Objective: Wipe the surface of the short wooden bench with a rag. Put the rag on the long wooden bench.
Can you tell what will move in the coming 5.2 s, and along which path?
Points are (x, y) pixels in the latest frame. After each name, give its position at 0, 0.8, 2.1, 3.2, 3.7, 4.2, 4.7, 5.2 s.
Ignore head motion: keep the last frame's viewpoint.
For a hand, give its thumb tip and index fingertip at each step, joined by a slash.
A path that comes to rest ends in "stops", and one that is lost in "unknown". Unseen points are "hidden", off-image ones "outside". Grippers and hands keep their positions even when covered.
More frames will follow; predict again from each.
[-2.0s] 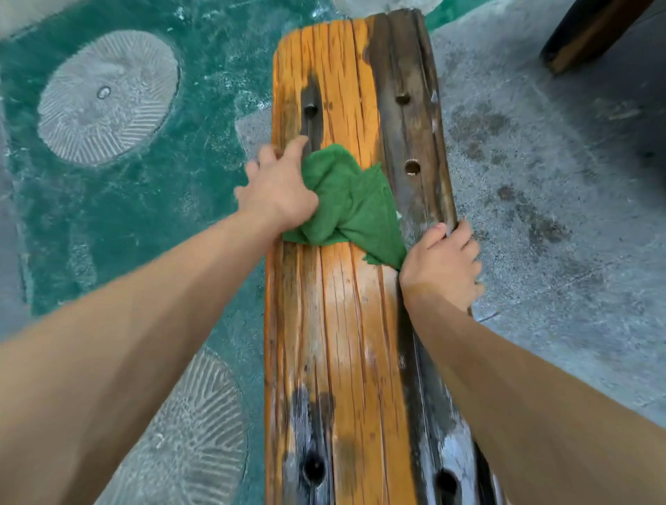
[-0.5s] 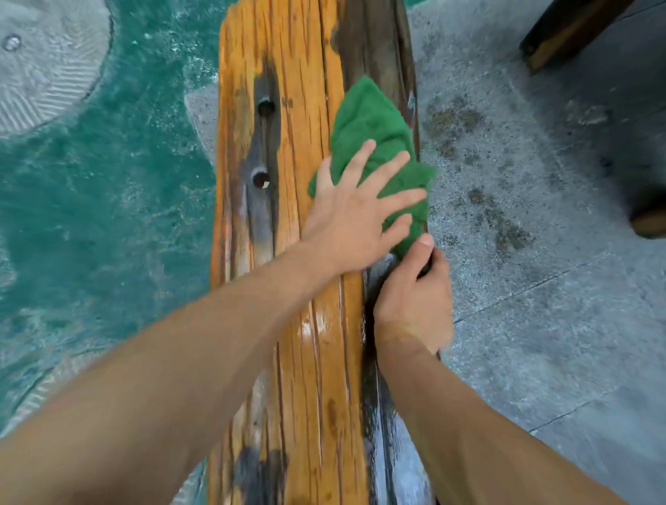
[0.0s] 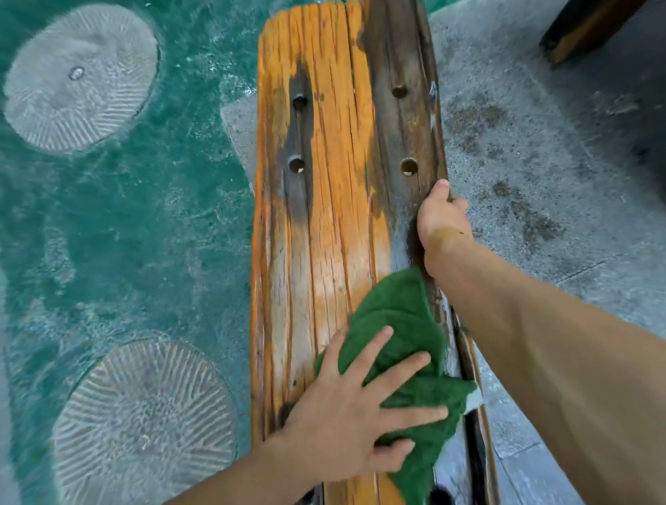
green rag: (404, 370) (303, 27) (373, 35) (368, 448) (360, 365) outside hidden hidden
left hand: (408, 422)/(434, 387) (342, 31)/(334, 9) (391, 40)/(386, 16) outside (429, 428)/(419, 370) outside unknown
right hand: (447, 176)/(448, 200) (450, 177)/(446, 207) (455, 183)/(450, 209) (446, 458)/(473, 411) (448, 393)/(469, 349) outside unknown

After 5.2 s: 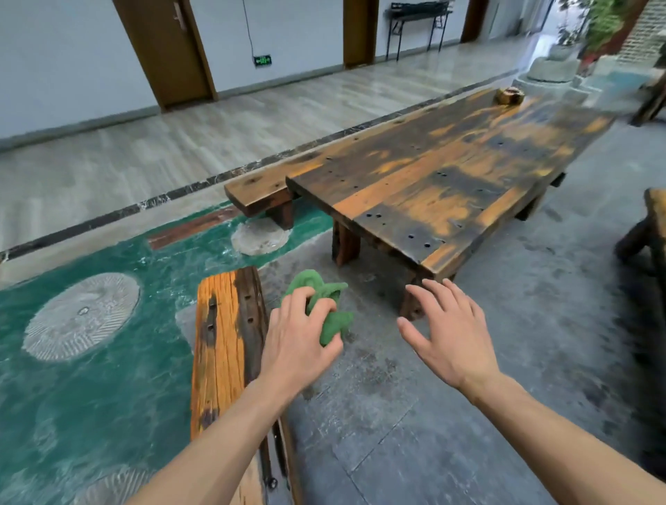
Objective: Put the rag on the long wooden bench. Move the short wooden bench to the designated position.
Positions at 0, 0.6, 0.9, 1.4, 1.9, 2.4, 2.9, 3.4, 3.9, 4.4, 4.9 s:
green rag: (321, 302) (438, 217) (426, 213) (427, 221) (422, 230) stops
left hand: (342, 330)/(336, 305) (474, 225)/(467, 205) (452, 213)/(447, 199) (442, 213)/(437, 203) (440, 205)/(428, 195) (393, 251)/(360, 230) outside unknown
right hand: (412, 315)/(420, 287) (587, 229)/(590, 213) (539, 204)/(541, 197) (485, 206)/(494, 201) (478, 198)/(482, 198) (448, 225)/(435, 209) outside/(281, 469) unknown

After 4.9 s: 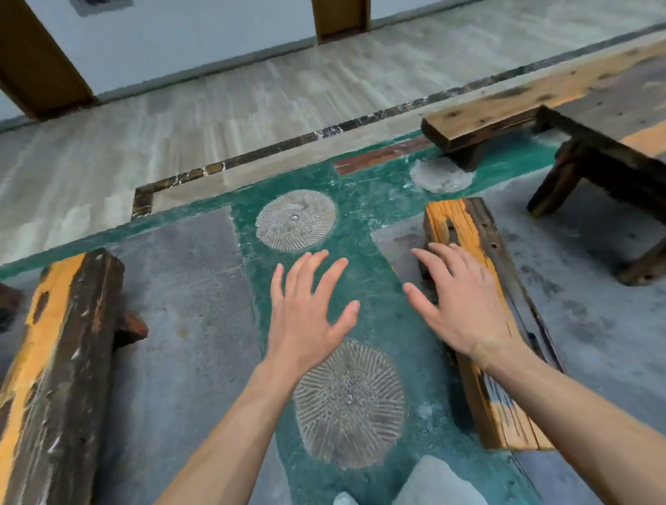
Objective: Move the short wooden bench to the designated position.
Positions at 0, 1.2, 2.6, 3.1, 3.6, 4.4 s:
short wooden bench: (487, 307) (487, 307) (500, 312) (512, 311) (519, 315) (531, 287)
left hand: (350, 299)/(339, 263) (525, 318)/(550, 308) (478, 386)/(497, 368) (490, 387)/(507, 368) (506, 391)/(520, 372) (582, 385)/(596, 369)
right hand: (410, 284)/(420, 255) (555, 363)/(589, 375) (487, 404)/(509, 411) unknown

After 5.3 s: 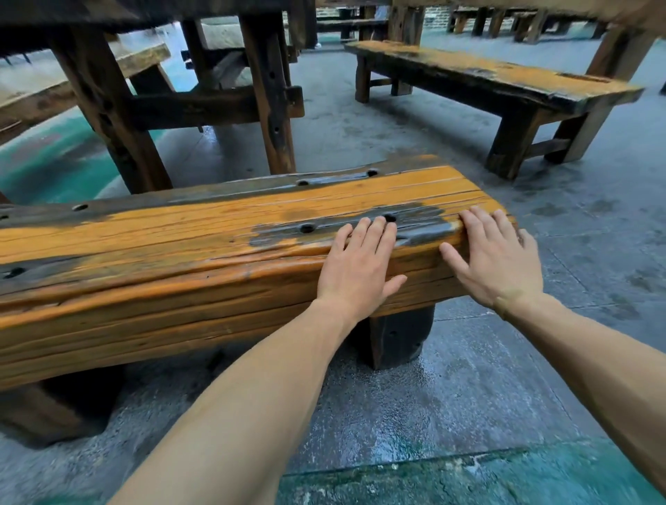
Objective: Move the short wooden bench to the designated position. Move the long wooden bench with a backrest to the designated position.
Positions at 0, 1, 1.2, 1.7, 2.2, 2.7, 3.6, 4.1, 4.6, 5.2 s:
short wooden bench: (187, 239) (410, 131) stops

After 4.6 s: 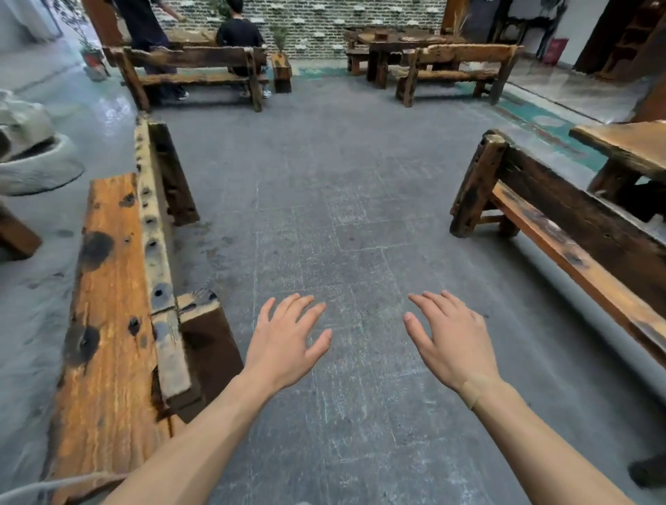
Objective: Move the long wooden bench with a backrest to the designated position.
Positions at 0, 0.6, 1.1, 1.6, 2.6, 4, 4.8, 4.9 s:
long wooden bench with backrest: (130, 286) (130, 286) (130, 286) (130, 286) (171, 254) (181, 271) (151, 281) (134, 286)
left hand: (325, 329)/(317, 309) (230, 253)/(215, 253) (174, 270)/(147, 287) (204, 271)/(181, 295) (181, 343)/(155, 360) (173, 344)/(151, 366) (124, 371)/(97, 394) (103, 381)/(73, 406)
right hand: (405, 311)/(407, 292) (251, 220)/(249, 216) (176, 241)/(163, 242) (188, 235)/(170, 240) (167, 294)/(151, 293) (157, 289)/(149, 292) (119, 308)/(113, 310) (101, 316)/(97, 318)

